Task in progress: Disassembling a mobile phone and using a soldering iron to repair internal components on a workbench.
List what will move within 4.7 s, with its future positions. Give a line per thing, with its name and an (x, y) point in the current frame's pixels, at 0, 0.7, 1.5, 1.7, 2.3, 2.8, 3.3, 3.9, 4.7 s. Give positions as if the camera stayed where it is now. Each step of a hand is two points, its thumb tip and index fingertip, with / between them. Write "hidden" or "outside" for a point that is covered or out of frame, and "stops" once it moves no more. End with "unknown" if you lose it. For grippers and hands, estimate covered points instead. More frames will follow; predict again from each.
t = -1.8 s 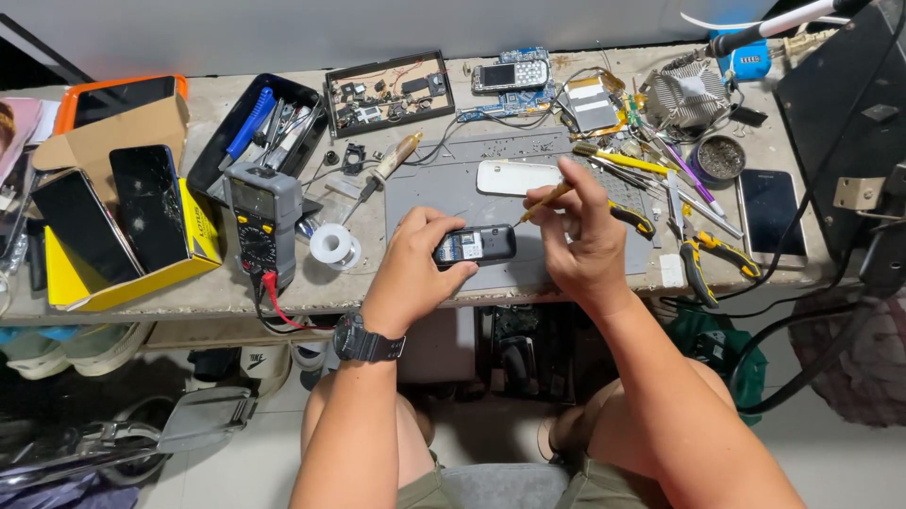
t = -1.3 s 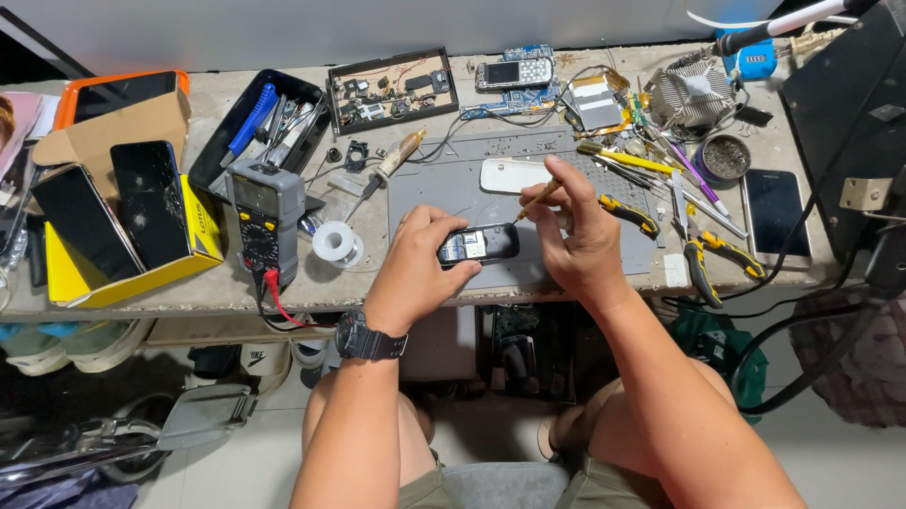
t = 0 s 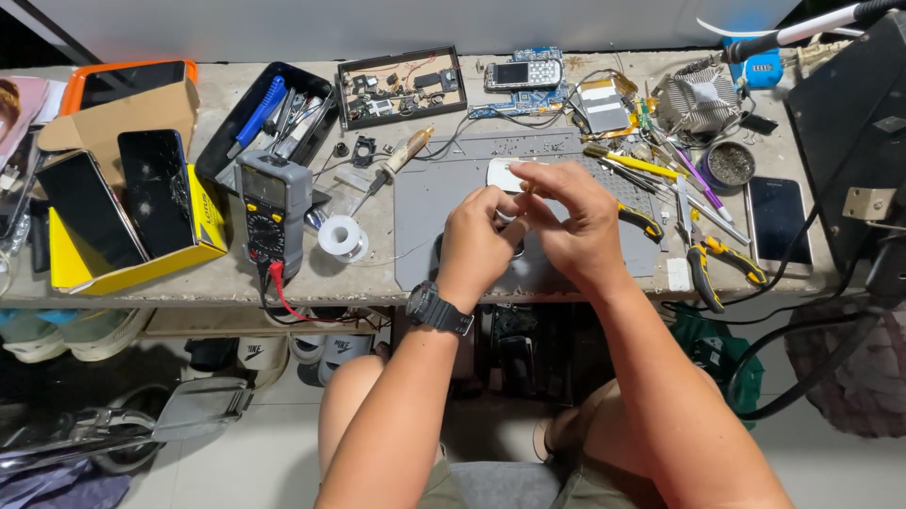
black keypad phone body: (507, 235) (511, 235) (504, 225) (490, 244) (489, 244) (487, 241) (486, 242) (493, 251) (500, 216)
gold precision screwdriver: (525, 188) (529, 186) (529, 187) (541, 190) (567, 185) (597, 163) (617, 123) (524, 214) hidden
left hand: (523, 224)/(514, 214) (526, 217)/(531, 205) (514, 231)/(508, 197) (497, 266)/(486, 219) (491, 265)/(485, 225) (492, 257)/(484, 224) (488, 233)/(484, 214) (476, 263)/(483, 246) (485, 228)/(500, 199)
right hand: (523, 193)/(516, 165) (532, 192)/(526, 151) (516, 205)/(514, 183) (514, 206)/(524, 191) (546, 209)/(553, 176) (570, 183)/(581, 160) (591, 132)/(593, 118) (540, 238)/(549, 235) (521, 221)/(518, 190)

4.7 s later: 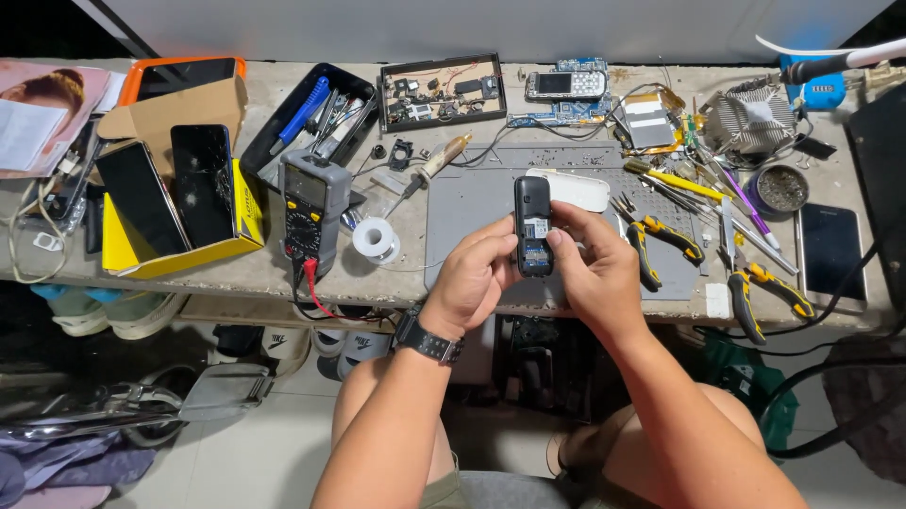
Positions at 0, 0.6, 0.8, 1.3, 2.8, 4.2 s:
black keypad phone body: (532, 226) (532, 223) (530, 222) (528, 222) (525, 227) (502, 222)
left hand: (517, 238)/(533, 209) (511, 237)/(526, 201) (510, 237)/(525, 197) (507, 237)/(520, 194) (503, 239)/(517, 196) (515, 221)/(518, 212)
right hand: (554, 232)/(554, 202) (560, 235)/(557, 205) (559, 235)/(558, 203) (550, 238)/(565, 193) (544, 241)/(552, 201) (519, 269)/(514, 269)

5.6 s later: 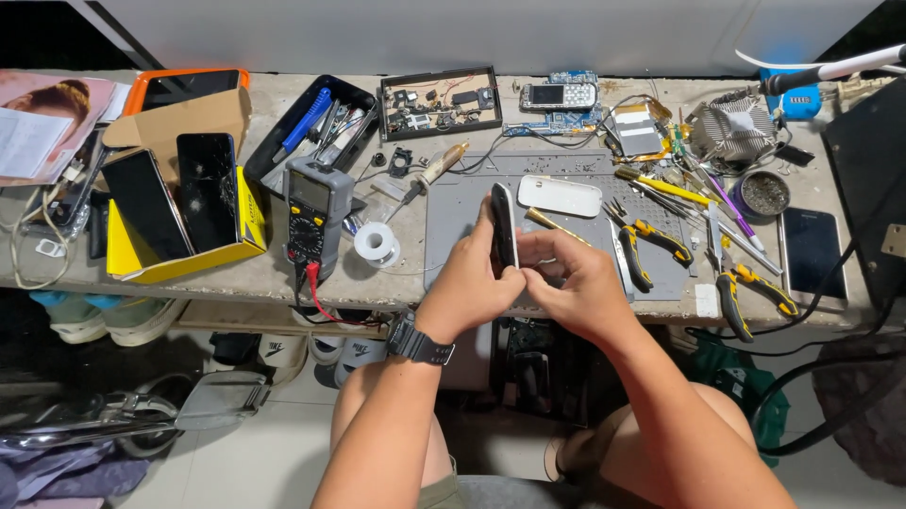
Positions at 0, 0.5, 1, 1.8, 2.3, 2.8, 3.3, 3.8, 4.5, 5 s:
black keypad phone body: (503, 230) (522, 240) (538, 253) (539, 248) (544, 230) (542, 247) (525, 231) (503, 230) (528, 257) (540, 238)
white phone front cover with keypad: (512, 226) (534, 239) (549, 253) (548, 250) (561, 226) (553, 256) (534, 230) (511, 230) (538, 258) (545, 248)
left hand: (513, 269)/(488, 198) (521, 285)/(512, 198) (525, 295)/(537, 266) (523, 291)/(536, 205) (505, 270)/(530, 192) (507, 262)/(539, 194) (529, 277)/(511, 186) (506, 243)/(486, 193) (529, 230)/(546, 252) (553, 224)/(537, 181)
right hand: (520, 273)/(513, 242) (531, 275)/(530, 235) (545, 265)/(543, 211) (564, 227)/(549, 206) (557, 230)/(553, 194) (563, 244)/(567, 233) (548, 238)/(546, 201) (539, 265)/(522, 241) (544, 266)/(528, 239) (548, 243)/(539, 210)

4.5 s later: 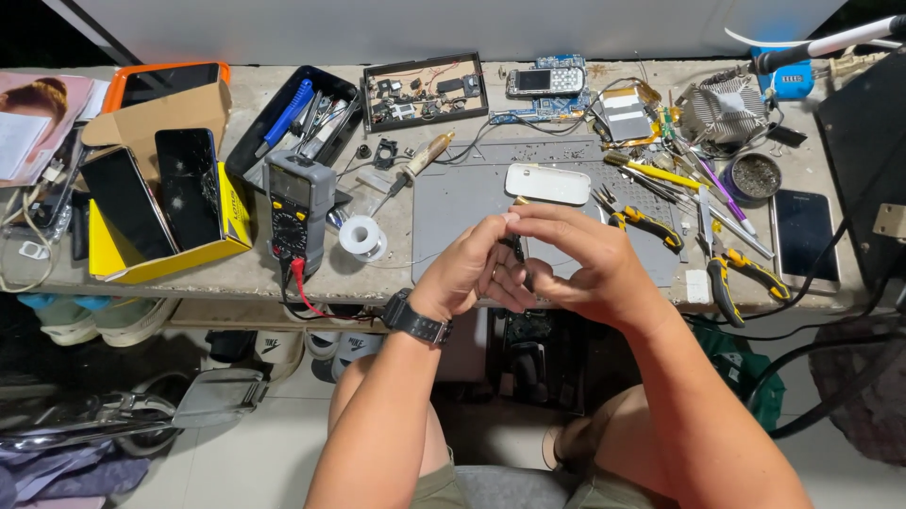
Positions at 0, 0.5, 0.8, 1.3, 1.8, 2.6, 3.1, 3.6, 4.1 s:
black keypad phone body: (514, 246) (526, 227) (520, 225) (510, 223) (485, 217) (462, 218) (451, 224) (458, 231) (476, 242)
white phone front cover with keypad: (524, 247) (531, 237) (527, 230) (519, 214) (527, 210) (530, 197) (529, 194) (553, 169) (569, 194)
left hand: (516, 219)/(535, 241) (539, 212)/(523, 169) (537, 205)/(527, 173) (507, 194)/(511, 170) (437, 183)/(492, 176) (408, 182)/(471, 174) (396, 190)/(455, 181) (431, 189)/(460, 190) (459, 203)/(483, 201)
right hand: (529, 255)/(511, 227) (534, 232)/(524, 198) (524, 244)/(526, 190) (523, 256)/(527, 180) (521, 255)/(525, 195) (534, 228)/(528, 190) (539, 216)/(538, 194) (567, 193)/(575, 180) (599, 228)/(598, 210)

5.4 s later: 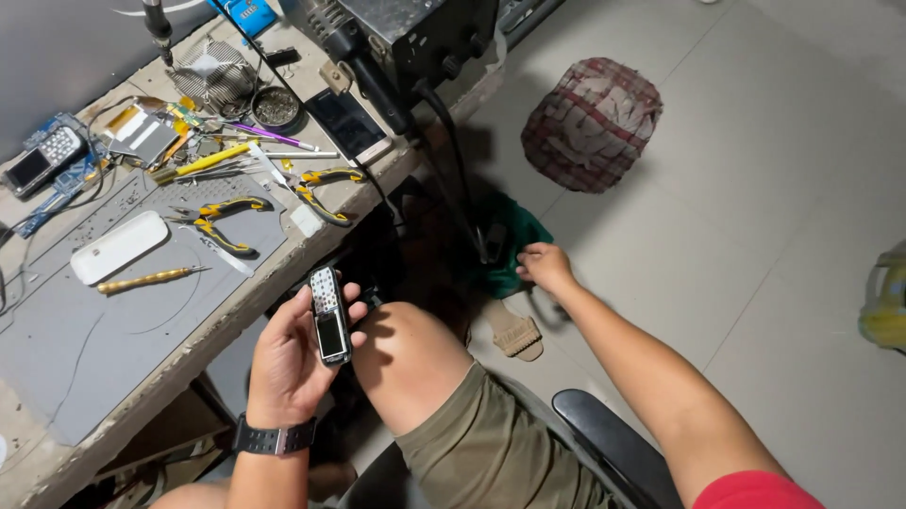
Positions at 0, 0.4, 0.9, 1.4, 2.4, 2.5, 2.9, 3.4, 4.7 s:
black keypad phone body: (328, 315) (311, 302) (71, 365) (62, 363) (148, 333) (148, 335) (147, 338) (123, 341) (133, 320)
white-handled soldering iron: (153, 17) (153, 17) (153, 17) (153, 17) hidden hidden hidden hidden outside
left hand: (308, 294)/(342, 283) (278, 287)/(310, 261) (65, 338)/(105, 303) (53, 339)/(91, 314) (126, 301)/(169, 284) (126, 303)/(169, 286) (131, 308)/(163, 277) (80, 335)/(98, 289) (170, 313)/(85, 304)
right hand: (519, 255)/(521, 251) (505, 250)/(496, 242) (120, 383)/(62, 378) (108, 382)/(48, 372) (152, 283)/(130, 289) (148, 289)/(127, 293) (146, 288)/(127, 293) (135, 287)/(113, 279) outside

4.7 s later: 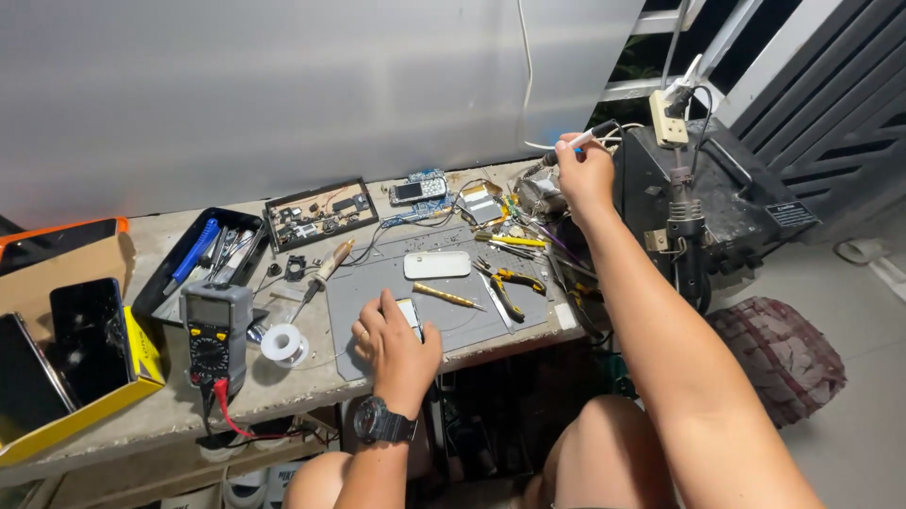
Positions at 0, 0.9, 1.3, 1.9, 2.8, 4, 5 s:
white-handled soldering iron: (578, 143) (622, 255) (646, 263) (645, 261) (587, 278) (495, 307) (493, 312)
left hand: (427, 331)/(384, 294) (424, 319)/(387, 290) (422, 317)/(387, 288) (425, 318)/(392, 289) (361, 310)/(348, 277) (352, 320)/(351, 319) (375, 319)/(378, 320)
right hand: (560, 145)/(562, 140) (596, 246)/(606, 237) (622, 243)/(628, 252) (622, 239)/(628, 247) (564, 271)/(575, 259) (482, 295)/(484, 298) (475, 310)/(481, 302)

